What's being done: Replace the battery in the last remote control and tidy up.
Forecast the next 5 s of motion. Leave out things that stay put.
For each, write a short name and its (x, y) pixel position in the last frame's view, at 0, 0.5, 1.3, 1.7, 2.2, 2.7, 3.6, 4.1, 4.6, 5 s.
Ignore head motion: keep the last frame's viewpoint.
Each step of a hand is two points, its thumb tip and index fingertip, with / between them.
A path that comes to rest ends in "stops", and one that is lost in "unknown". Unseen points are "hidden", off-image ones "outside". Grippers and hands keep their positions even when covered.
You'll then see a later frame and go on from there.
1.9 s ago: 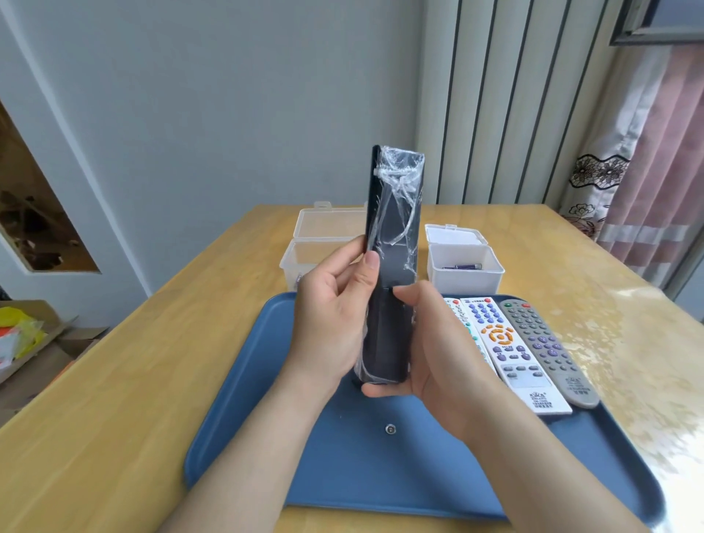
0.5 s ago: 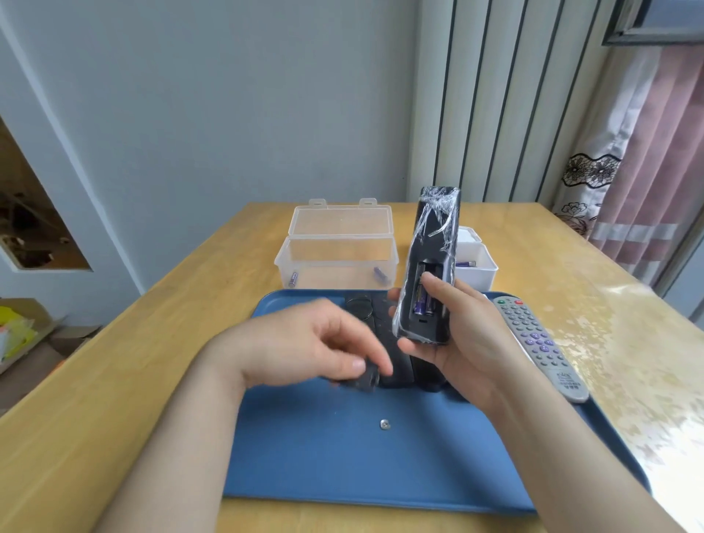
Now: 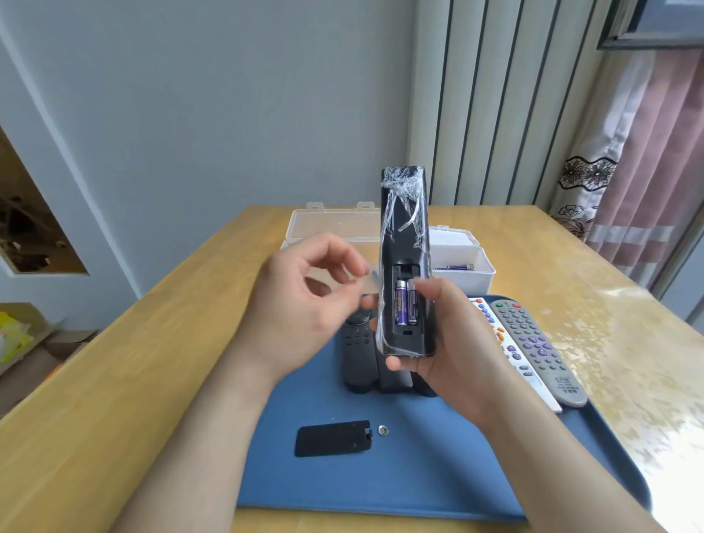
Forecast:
black remote in plastic wrap: (405, 262) (396, 262) (399, 262) (391, 270) (391, 265) (403, 274) (402, 262) (399, 265) (390, 262) (394, 269)
purple AAA battery: (400, 302) (395, 307) (401, 310) (399, 319) (398, 320) (397, 397) (372, 456) stops
purple AAA battery: (412, 302) (406, 306) (410, 310) (408, 319) hidden hidden (415, 308) hidden hidden hidden
left hand: (363, 285)/(367, 280) (397, 307)/(393, 283) (401, 323)/(404, 289) (401, 332)/(396, 304) (400, 333)/(401, 306) (392, 319)/(410, 324) (406, 314)/(408, 285) (406, 298)/(405, 287) (397, 299)/(406, 283) (401, 302)/(410, 276)
right hand: (407, 282)/(371, 286) (429, 253)/(368, 281) (432, 252)/(375, 287) (417, 258)/(377, 301) (417, 262)/(385, 306) (440, 256)/(388, 292) (443, 259)/(392, 285) (432, 262)/(386, 291) (419, 265)/(375, 294) (424, 263)/(375, 295)

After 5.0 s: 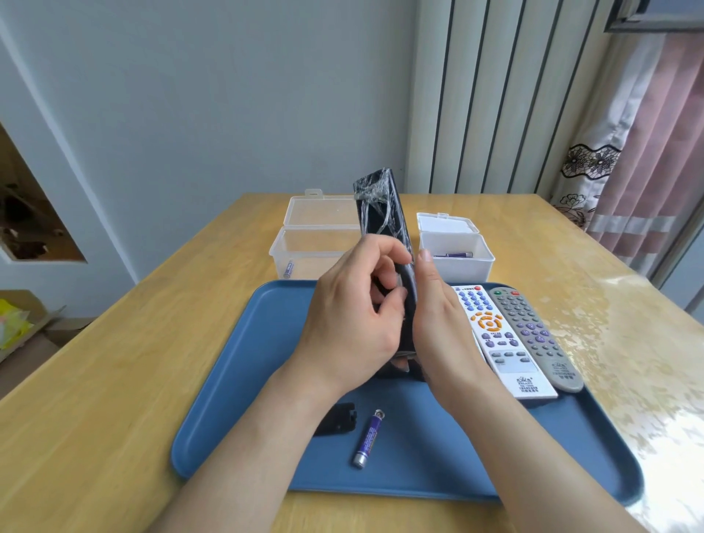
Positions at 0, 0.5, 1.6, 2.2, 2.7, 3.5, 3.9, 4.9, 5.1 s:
black remote in plastic wrap: (392, 255) (416, 251) (407, 373) (388, 368) (388, 368) (388, 368) (385, 357) (409, 299) (407, 299)
purple AAA battery: hidden (365, 403) (396, 432) stops
purple AAA battery: hidden (376, 266) (376, 266) (376, 266) (376, 266) (352, 275) (347, 284) (372, 296) (365, 275)
purple AAA battery: (288, 269) (288, 269) (288, 269) (288, 269) (288, 269) (317, 279) (312, 288) (331, 308) (327, 293)
left hand: (398, 287)/(407, 260) (387, 396)/(389, 387) (362, 314)/(366, 324) (288, 240)/(297, 247) (301, 274)/(302, 260) (344, 274)/(350, 273) (346, 290)/(345, 282) (366, 310)/(377, 276) (373, 284)/(377, 258)
right hand: (422, 247)/(372, 280) (452, 241)/(394, 270) (392, 337)/(423, 360) (376, 224)/(370, 227) (375, 245)/(368, 244) (358, 289)/(369, 285) (355, 380)/(375, 337) (410, 278)/(383, 278) (424, 267)/(381, 283)

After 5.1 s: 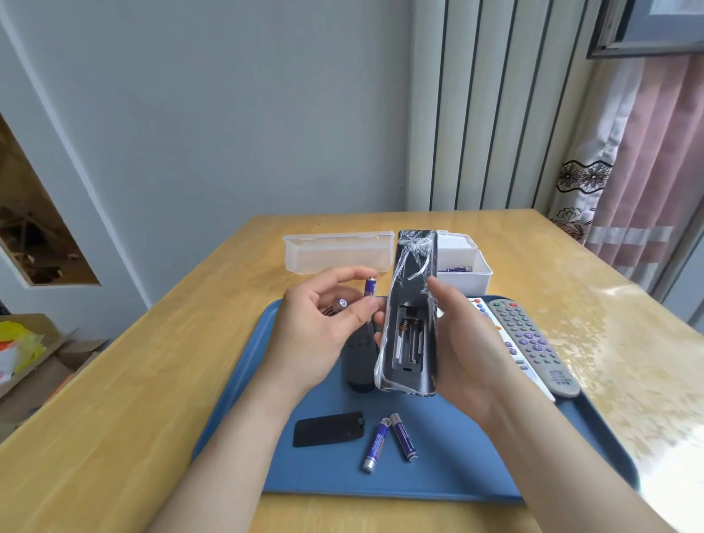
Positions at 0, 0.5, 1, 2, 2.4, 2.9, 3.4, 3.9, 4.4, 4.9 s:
black remote in plastic wrap: (410, 312) (418, 305) (427, 300) (422, 305) (417, 306) (422, 303) (429, 299) (418, 313) (409, 315) (405, 307)
black battery cover: (328, 429) (328, 429) (328, 429) (328, 429) (328, 429) (328, 429) (328, 429) (326, 397) (388, 333) (397, 341)
purple AAA battery: (370, 289) (400, 329) (409, 334) (405, 348) (399, 345) (404, 338) (410, 330) (403, 346) hidden hidden
purple AAA battery: (336, 307) (354, 315) (366, 328) (363, 311) (403, 323) (418, 330) (420, 332) (413, 347) hidden hidden
left hand: (377, 298)/(379, 274) (417, 342)/(408, 325) (416, 351)/(423, 325) (372, 293)/(375, 289) (409, 314)/(399, 293) (431, 327)/(426, 307) (406, 312)/(416, 308) (367, 384)/(357, 389) (397, 317)/(402, 291) (411, 335)/(410, 297)
right hand: (424, 281)/(385, 297) (434, 275)/(391, 293) (441, 275)/(410, 281) (396, 331)/(395, 296) (416, 287)/(382, 295) (438, 272)/(389, 289) (407, 311)/(393, 288) (403, 319)/(385, 307) (415, 283)/(374, 298) (422, 275)/(378, 292)

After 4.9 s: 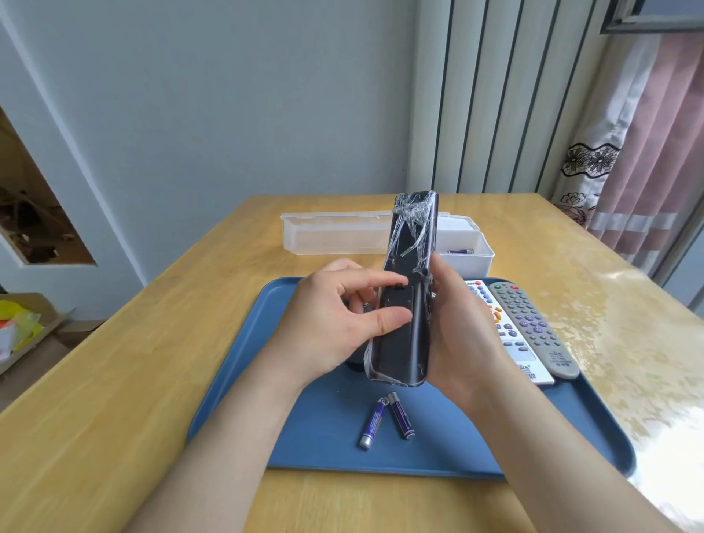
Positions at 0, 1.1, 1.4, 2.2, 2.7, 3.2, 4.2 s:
black remote in plastic wrap: (405, 288) (311, 322) (310, 339) (312, 331) stops
purple AAA battery: (373, 423) (373, 423) (373, 423) (398, 310) hidden hidden hidden
purple AAA battery: (401, 415) (401, 415) (401, 415) (439, 287) hidden hidden hidden
left hand: (412, 314)/(411, 274) (311, 291)/(321, 306) (296, 311)/(295, 311) (391, 287)/(417, 289) (432, 231)/(449, 231) (392, 418)/(400, 401) (431, 223)/(445, 225)
right hand: (424, 254)/(378, 271) (374, 306)/(355, 297) (370, 357)/(381, 361) (439, 294)/(440, 305) (477, 227)/(462, 218) (411, 313)/(407, 322) (473, 227)/(473, 234)

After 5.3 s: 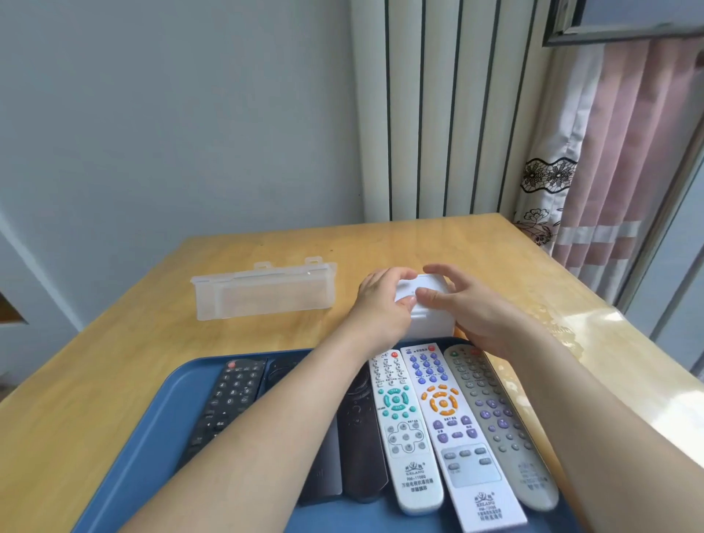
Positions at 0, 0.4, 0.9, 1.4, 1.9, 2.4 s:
clear plastic hinged box: (265, 290) (265, 290) (266, 298) (262, 298) (264, 307) (264, 314)
small white hinged box: (424, 306) (390, 310) stops
left hand: (410, 290)/(415, 271) (238, 227)/(254, 226) (200, 324)/(213, 284) (174, 248)/(213, 261) (219, 304)/(222, 278) (196, 311)/(194, 290)
right hand: (413, 295)/(417, 271) (371, 242)/(371, 239) (316, 307)/(329, 280) (323, 279)/(327, 281) (292, 307)/(320, 259) (319, 298)/(333, 277)

